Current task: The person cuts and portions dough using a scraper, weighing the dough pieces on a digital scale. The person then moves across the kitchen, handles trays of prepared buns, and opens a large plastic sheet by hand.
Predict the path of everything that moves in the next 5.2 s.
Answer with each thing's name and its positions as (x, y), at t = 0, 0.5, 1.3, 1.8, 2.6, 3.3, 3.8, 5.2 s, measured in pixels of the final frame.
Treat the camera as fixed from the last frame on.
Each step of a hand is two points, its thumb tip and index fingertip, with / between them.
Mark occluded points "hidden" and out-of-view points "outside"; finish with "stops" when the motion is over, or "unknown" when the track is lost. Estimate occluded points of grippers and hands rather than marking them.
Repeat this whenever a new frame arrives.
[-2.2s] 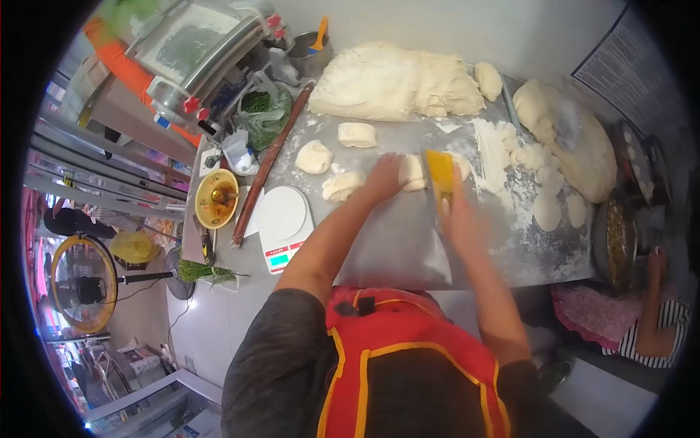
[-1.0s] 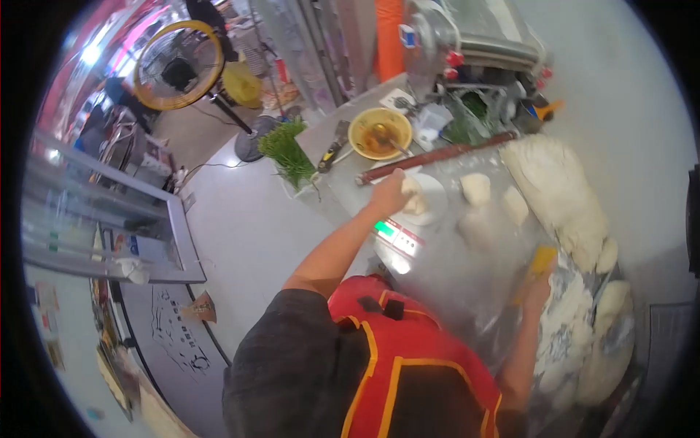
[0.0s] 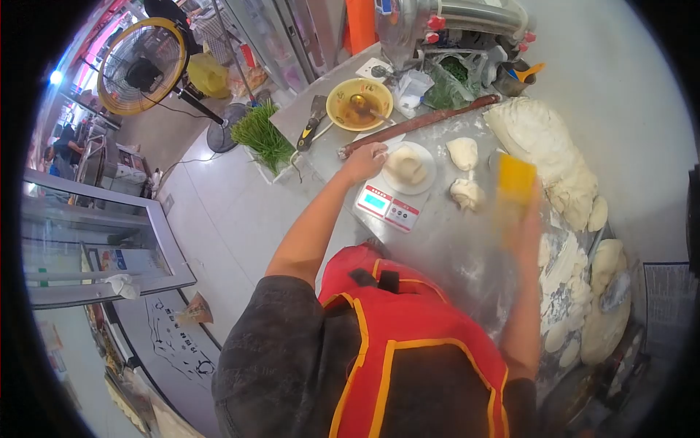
yellow dough scraper: (512, 195) (401, 167) (406, 170) (480, 215) (412, 171) (393, 172) (479, 238) (559, 246)
dough portion: (408, 166) (391, 169) (400, 164) (400, 164) (400, 164) (400, 164) (409, 166) (470, 255)
left hand: (385, 155)/(383, 149) (386, 162)/(381, 159) (343, 146)/(344, 146) (367, 143)/(370, 146) (391, 180)/(383, 175) (392, 179)/(388, 182) (395, 171)/(384, 145) (529, 248)/(539, 231)
right hand: (514, 210)/(539, 179) (417, 192)/(418, 149) (421, 204)/(423, 165) (484, 231)/(506, 199) (443, 198)/(425, 166) (424, 201)/(401, 169) (487, 257)/(507, 227) (547, 263)/(568, 245)

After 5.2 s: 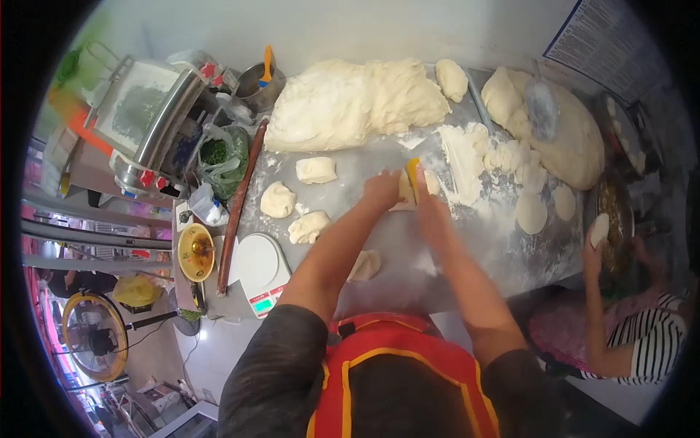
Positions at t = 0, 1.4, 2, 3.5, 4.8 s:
yellow dough scraper: (413, 177) (414, 186) (318, 240) (303, 265) (346, 257)
dough portion: (404, 191) (241, 278) (241, 278) (241, 278) (305, 278)
left hand: (404, 199)/(397, 175) (212, 290)/(209, 281) (243, 283)/(237, 279) (207, 302)/(214, 298) (298, 296)/(294, 283)
right hand: (421, 203)/(421, 166) (420, 186)/(417, 152) (332, 252)/(324, 218) (319, 274)/(306, 240) (362, 266)/(358, 228)

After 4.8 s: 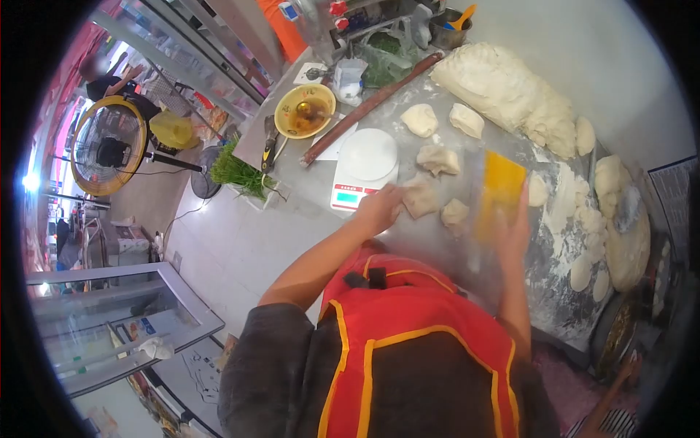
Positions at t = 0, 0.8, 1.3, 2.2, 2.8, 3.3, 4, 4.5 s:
yellow dough scraper: (500, 197) (491, 193) (494, 193) (494, 200) (495, 201) (478, 197) (420, 191) (393, 177)
dough portion: (419, 197) (418, 197) (422, 194) (418, 197) (418, 194) (371, 156) (364, 155) (357, 155)
left hand: (400, 208)/(404, 195) (375, 223)/(378, 203) (412, 212)/(421, 190) (387, 225)/(382, 200) (412, 193)/(415, 183) (372, 161)/(368, 151) (328, 162)/(328, 156) (361, 170)/(344, 162)
right hand: (505, 213)/(528, 181) (497, 207)/(518, 173) (496, 207)/(520, 177) (497, 214)/(521, 184) (501, 218)/(524, 186) (486, 213)/(509, 179) (438, 205)/(443, 168) (414, 193)/(410, 153)

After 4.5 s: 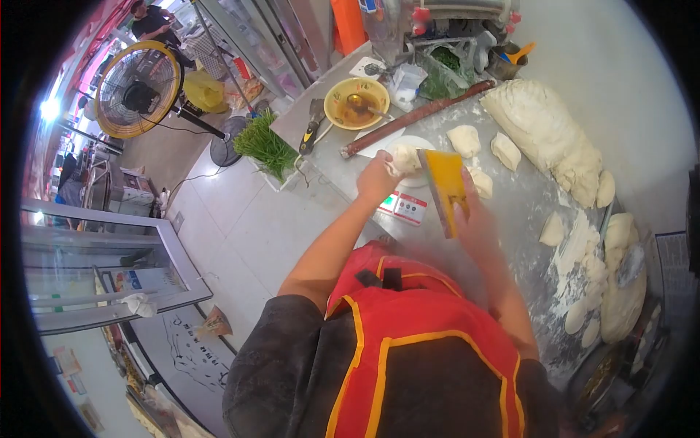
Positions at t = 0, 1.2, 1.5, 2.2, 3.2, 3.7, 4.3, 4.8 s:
yellow dough scraper: (444, 189) (447, 188) (495, 203) (553, 252) (435, 209) (521, 218) (557, 252) (582, 269)
dough portion: (406, 159) (404, 164) (404, 164) (414, 168) (409, 149) (405, 164) (403, 168) (530, 186)
left hand: (404, 175)/(389, 163) (353, 131)/(359, 135) (369, 151)/(366, 150) (399, 177)/(398, 158) (408, 144)/(404, 142) (378, 144)/(373, 147) (397, 173)/(395, 167) (534, 186)/(532, 180)
right hand: (460, 209)/(466, 171) (461, 201)/(475, 166) (504, 215)/(522, 185) (555, 266)/(576, 249) (457, 214)/(464, 181) (532, 232)/(542, 207) (564, 267)/(576, 246) (586, 281)/(599, 269)

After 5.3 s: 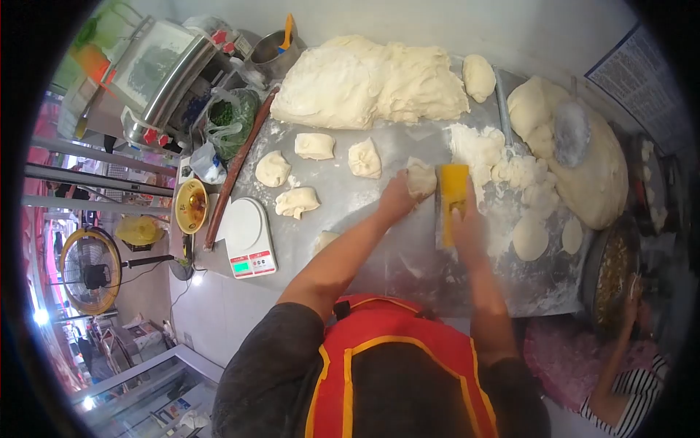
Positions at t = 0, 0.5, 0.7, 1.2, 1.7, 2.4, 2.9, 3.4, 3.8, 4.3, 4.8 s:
yellow dough scraper: (452, 201) (431, 217) (408, 219) (344, 227) (297, 237) (276, 239) (223, 252) (223, 242) (239, 244) (249, 230) (286, 224)
dough portion: (420, 178) (304, 213) (239, 223) (232, 232) (232, 232) (229, 233) (220, 238) (216, 245) (216, 245) (220, 237) (214, 246)
left hand: (422, 191)/(408, 173) (298, 222)/(296, 209) (236, 228)/(233, 221) (201, 249)/(207, 248) (192, 256)/(196, 248) (222, 235)/(215, 230) (222, 243)/(220, 242) (197, 276)/(205, 273) (202, 269)/(206, 267) (234, 247)/(227, 234) (193, 254)/(208, 258)
right hand: (458, 213)/(472, 179) (447, 230)/(459, 193) (424, 231)/(435, 193) (362, 236)/(362, 194) (311, 240)/(302, 202) (289, 243)/(274, 208) (241, 254)/(217, 230) (239, 245)/(216, 216) (248, 239)/(234, 207) (256, 228)/(252, 203) (296, 224)/(293, 193)

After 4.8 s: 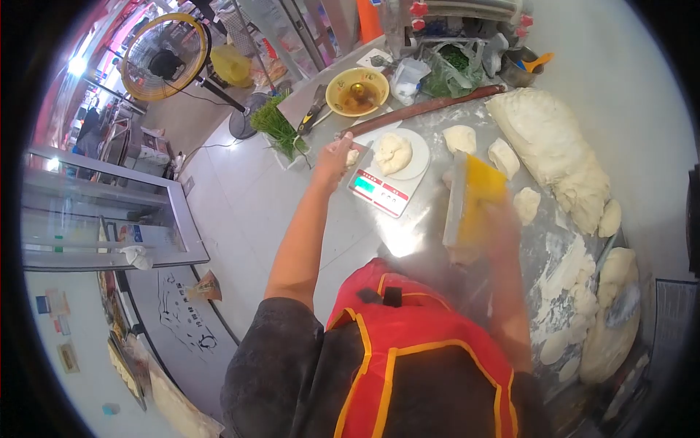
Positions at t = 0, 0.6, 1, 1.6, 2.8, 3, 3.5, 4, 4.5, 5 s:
yellow dough scraper: (474, 201) (426, 180) (446, 171) (557, 279) (578, 293) (587, 272) (594, 169) stops
dough portion: (526, 205) (526, 205) (526, 205) (526, 205) (526, 205) (526, 205) (526, 205) (531, 207) (543, 234) (532, 242)
dough portion: (393, 152) (393, 152) (392, 151) (481, 188) (511, 240) (511, 240) (511, 240) (511, 240) (514, 243) (513, 235)
left hand: (351, 136)/(359, 152) (351, 169)/(349, 172) (382, 170)/(371, 149) (472, 187)/(474, 177) (589, 191)/(596, 165) (590, 187)/(592, 164) (531, 161)/(529, 148) (479, 215)/(484, 198) (506, 261)/(528, 240) (520, 208)/(529, 226)
right hand: (490, 212)/(500, 187) (448, 198)/(443, 160) (462, 186)/(468, 150) (562, 295)/(583, 282) (582, 306)/(597, 302) (595, 284)/(603, 282) (596, 199)/(595, 196) (534, 212)/(544, 198) (540, 243)/(554, 228) (539, 239)/(546, 228)

